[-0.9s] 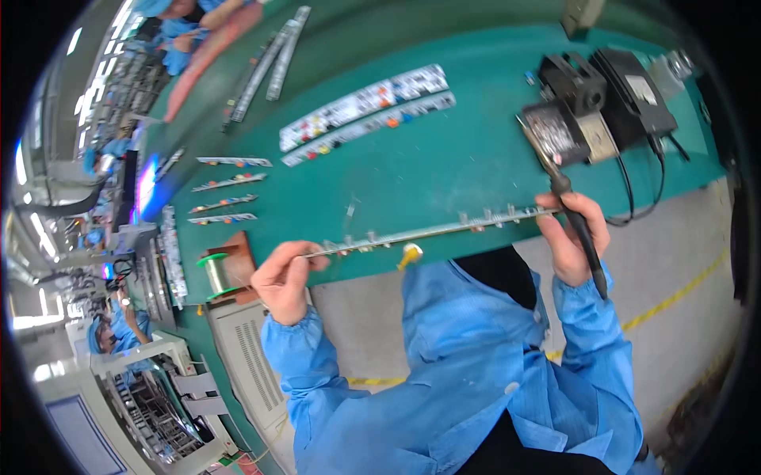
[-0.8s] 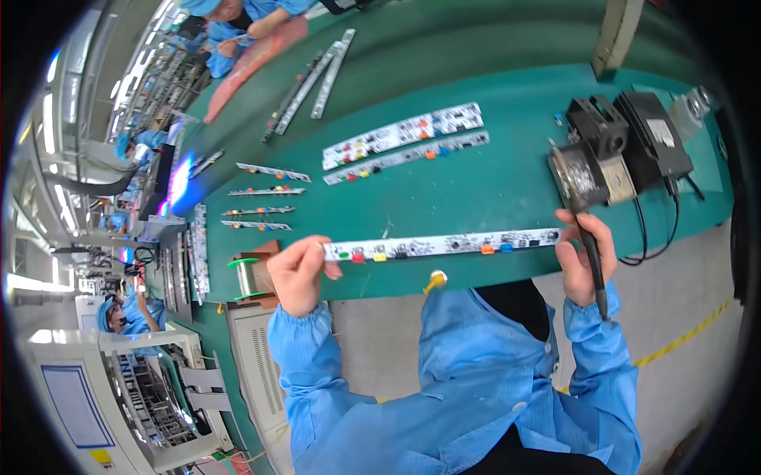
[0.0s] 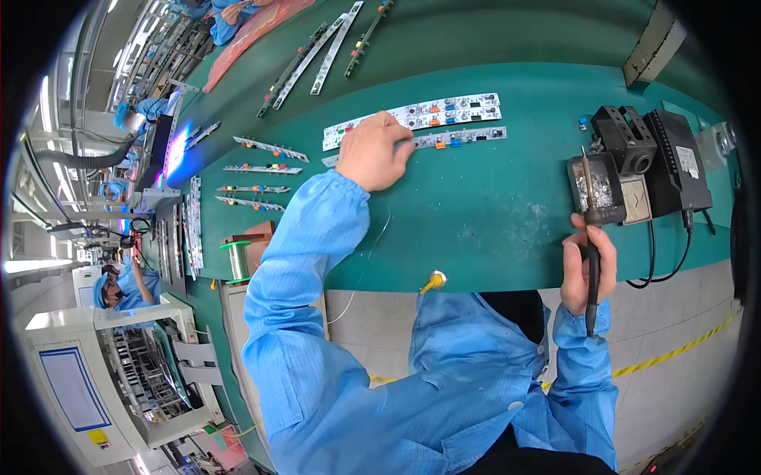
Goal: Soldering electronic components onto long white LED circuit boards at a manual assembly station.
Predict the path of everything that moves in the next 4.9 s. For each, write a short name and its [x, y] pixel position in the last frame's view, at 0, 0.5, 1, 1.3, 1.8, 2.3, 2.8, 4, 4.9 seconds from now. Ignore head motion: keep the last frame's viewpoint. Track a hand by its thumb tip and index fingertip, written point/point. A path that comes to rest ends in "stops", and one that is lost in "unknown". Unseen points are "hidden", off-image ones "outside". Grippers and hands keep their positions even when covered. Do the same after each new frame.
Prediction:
black soldering iron: [592, 243] [595, 237] [571, 234] [584, 240] [602, 239] [602, 237] [594, 265] [449, 221] [455, 214]
long white LED circuit board: [416, 142] [475, 266] [444, 266] [463, 256] [474, 255] [452, 264] [445, 262] [404, 266] [407, 264]
thin silver solder wire: [380, 235] [380, 235] [367, 224] [388, 255] [359, 219] [369, 225] [362, 232] stops
left hand: [405, 147]/[405, 141] [473, 253]/[473, 250] [368, 229]/[365, 226] [376, 268]/[377, 262] [350, 236]/[349, 222] [359, 240]/[364, 226] [374, 250]/[372, 244] [391, 247]/[381, 249] [392, 247]/[381, 250]
right hand: [572, 248]/[589, 224] [570, 242]/[591, 215] [553, 235]/[562, 213] [568, 237]/[578, 217] [590, 245]/[602, 222] [593, 240]/[600, 216] [579, 263]/[591, 241] [449, 245]/[421, 209] [449, 236]/[428, 203]

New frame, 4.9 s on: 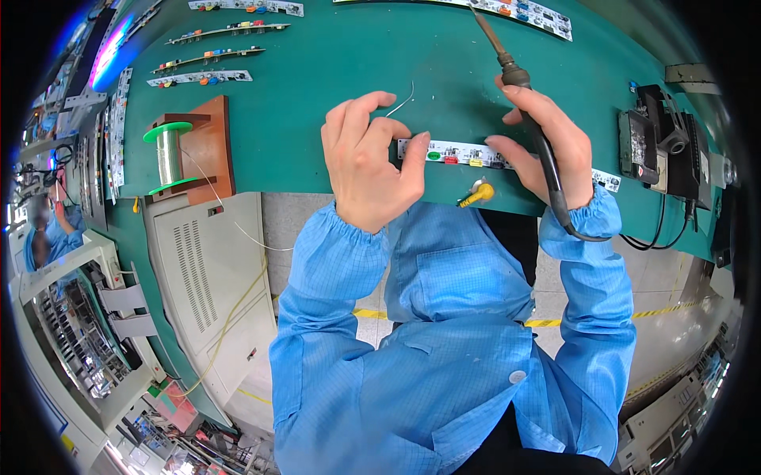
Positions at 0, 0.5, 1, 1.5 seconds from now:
black soldering iron: [530, 116] [536, 116] [628, 201] [629, 212]
long white LED circuit board: [504, 159] [509, 160] [519, 158] [527, 172]
left hand: [415, 141]/[402, 142] [416, 141]/[403, 142] [401, 141]/[397, 131] [377, 159]/[383, 149]
right hand: [502, 142]/[507, 91] [522, 123]/[522, 88] [617, 192]/[629, 170] [614, 204]/[627, 198]

